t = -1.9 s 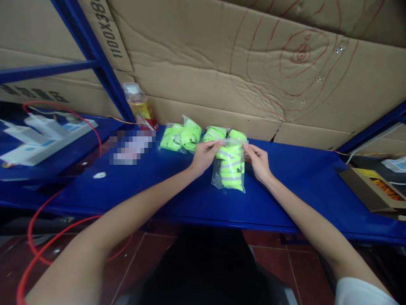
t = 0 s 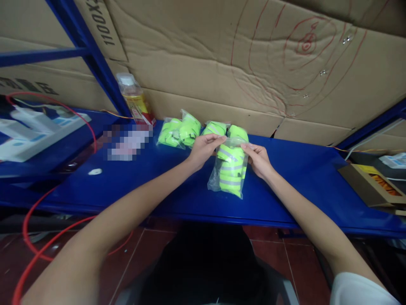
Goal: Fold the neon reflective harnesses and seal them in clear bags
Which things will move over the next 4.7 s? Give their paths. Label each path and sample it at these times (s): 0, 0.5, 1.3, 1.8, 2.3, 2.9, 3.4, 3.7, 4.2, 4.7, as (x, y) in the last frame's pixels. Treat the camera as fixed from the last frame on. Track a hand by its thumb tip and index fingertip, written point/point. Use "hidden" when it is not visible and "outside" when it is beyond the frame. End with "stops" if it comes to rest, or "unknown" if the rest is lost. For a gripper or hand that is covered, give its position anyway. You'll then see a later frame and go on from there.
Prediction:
neon reflective harness: (231, 170) (232, 174) (231, 178) (233, 181) (238, 179) (241, 180) (241, 179) (241, 179) (240, 182) (241, 184)
clear plastic bag: (229, 169) (230, 172) (229, 177) (233, 181) (237, 179) (240, 180) (240, 179) (240, 180) (239, 183) (240, 185)
left hand: (230, 139)/(226, 142) (232, 148)/(228, 147) (232, 150)/(227, 152) (230, 158)/(228, 158) (233, 153)/(226, 160) (232, 156)/(225, 165) stops
right hand: (242, 145)/(238, 148) (237, 151)/(237, 149) (235, 156)/(236, 152) (232, 158)/(233, 155) (236, 151)/(234, 152) (234, 152)/(232, 154) (234, 153)/(235, 153) (238, 148)/(236, 156) (235, 153)/(235, 160) (234, 156)/(235, 161)

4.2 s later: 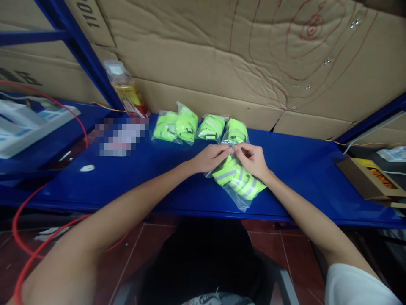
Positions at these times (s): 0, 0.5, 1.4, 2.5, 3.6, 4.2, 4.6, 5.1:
neon reflective harness: (239, 177) (240, 179) (224, 160) (263, 135) stops
clear plastic bag: (238, 178) (239, 180) (223, 160) (264, 135) stops
neon reflective harness: (236, 131) (236, 131) (236, 131) (236, 131) (231, 138) stops
clear plastic bag: (236, 131) (236, 131) (236, 131) (236, 131) (229, 140) stops
left hand: (233, 150)/(222, 159) (233, 150)/(223, 159) (222, 129)/(211, 140) (229, 159)/(233, 151) (228, 148)/(218, 159) (228, 146)/(228, 149) (233, 155)/(231, 156) (236, 157)/(233, 160)
right hand: (234, 147)/(233, 155) (233, 150)/(234, 156) (236, 170)/(230, 167) (228, 163)/(225, 162) (230, 157)/(232, 146) (232, 153)/(234, 155) (232, 154)/(243, 155) (235, 154)/(235, 157)

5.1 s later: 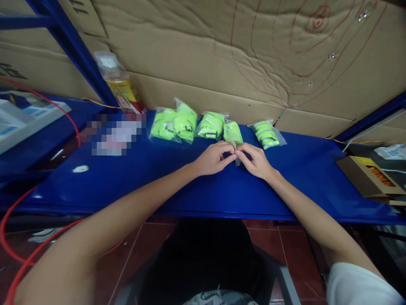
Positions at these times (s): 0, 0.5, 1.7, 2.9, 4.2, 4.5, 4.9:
neon reflective harness: (266, 135) (266, 135) (266, 135) (266, 135) (258, 140) (245, 141) (244, 148)
clear plastic bag: (267, 135) (267, 135) (267, 135) (267, 135) (258, 140) (244, 141) (243, 149)
neon reflective harness: (233, 135) (233, 135) (235, 142) (238, 141) (248, 127) stops
clear plastic bag: (234, 139) (234, 140) (233, 142) (330, 119) (311, 144) stops
left hand: (237, 156)/(234, 159) (236, 156)/(237, 159) (219, 129)/(211, 131) (226, 143)/(224, 131) (234, 142)/(233, 142) (230, 140)/(226, 147) (237, 151)/(232, 155)
right hand: (237, 153)/(237, 157) (238, 154)/(238, 157) (247, 143)/(247, 143) (348, 125)/(346, 126) (278, 122)/(256, 138) (262, 129)/(246, 139) (254, 136)/(260, 132)

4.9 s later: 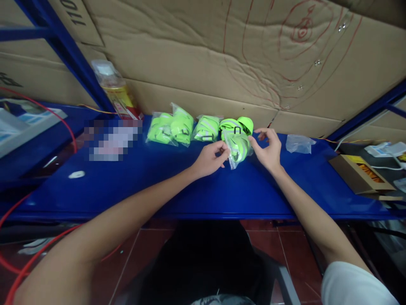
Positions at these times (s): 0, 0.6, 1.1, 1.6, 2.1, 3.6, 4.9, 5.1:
neon reflective harness: (238, 149) (237, 148) (241, 150) (240, 147) (237, 152) (246, 133) (262, 142) (262, 142)
clear plastic bag: (237, 150) (236, 153) (239, 156) (238, 147) (236, 151) (289, 106) (300, 139) (300, 139)
neon reflective harness: (207, 129) (207, 129) (207, 129) (207, 129) (207, 129) (207, 129) (237, 143) (235, 137)
clear plastic bag: (207, 129) (207, 129) (207, 129) (207, 129) (207, 129) (207, 129) (238, 143) (237, 139)
left hand: (232, 153)/(227, 157) (237, 158)/(232, 162) (240, 160)/(235, 162) (227, 145)/(219, 151) (224, 153)/(238, 150) (233, 162)/(235, 140) (219, 133)/(214, 129) (234, 153)/(228, 154)
right hand: (249, 138)/(254, 134) (234, 151)/(240, 157) (239, 153)/(238, 160) (249, 148)/(252, 154) (253, 137)/(250, 145) (275, 129)/(274, 141) (256, 135)/(254, 152) (244, 140)/(245, 144)

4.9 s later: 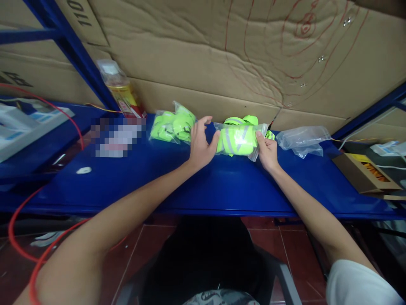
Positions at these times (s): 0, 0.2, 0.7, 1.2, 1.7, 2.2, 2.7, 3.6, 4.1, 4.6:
neon reflective harness: (237, 141) (236, 135) (227, 135) (228, 135) (229, 136) (228, 135) (230, 137) (232, 140) (238, 126) (204, 124)
clear plastic bag: (239, 141) (237, 137) (228, 136) (229, 135) (230, 137) (229, 136) (230, 137) (232, 140) (204, 112) (224, 83)
left hand: (221, 131)/(215, 127) (235, 151)/(229, 151) (234, 154)/(229, 156) (231, 152)/(229, 160) (230, 155)/(229, 162) (231, 155)/(228, 159) (223, 146)/(223, 149) (215, 134)/(215, 136) (182, 95)/(181, 101) (210, 114)/(204, 113)
right hand: (257, 133)/(255, 150) (245, 138)/(247, 142) (234, 151)/(234, 155) (234, 152)/(233, 153) (233, 155)/(233, 156) (233, 154)/(233, 157) (243, 151)/(247, 153) (235, 147)/(241, 154) (257, 131)/(257, 134) (255, 138)/(246, 134)

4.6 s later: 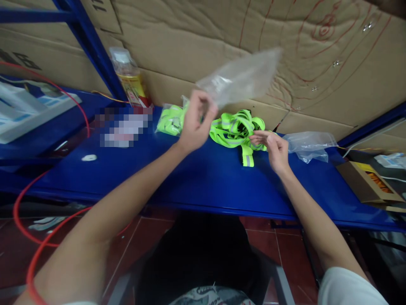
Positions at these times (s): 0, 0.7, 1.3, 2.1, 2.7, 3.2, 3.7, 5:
clear plastic bag: (241, 80) (319, 188) stops
neon reflective harness: (187, 110) (194, 116) (246, 141) (241, 139) (240, 140) (240, 140) (242, 140) (243, 137)
clear plastic bag: (187, 108) (194, 115) (248, 140) (241, 142) (240, 141) (240, 142) (242, 140) (239, 136)
left hand: (222, 111)/(215, 110) (200, 117)/(191, 107) (235, 145)/(238, 133) (239, 150)/(236, 153) (240, 157)/(235, 158) (239, 156)/(236, 158) (231, 145)/(229, 148) (220, 140)/(229, 120)
right hand: (264, 138)/(253, 134) (250, 149)/(242, 150) (254, 142)/(251, 135) (239, 156)/(239, 162) (241, 158)/(239, 163) (243, 157)/(239, 162) (255, 153)/(259, 159) (249, 148)/(251, 145)

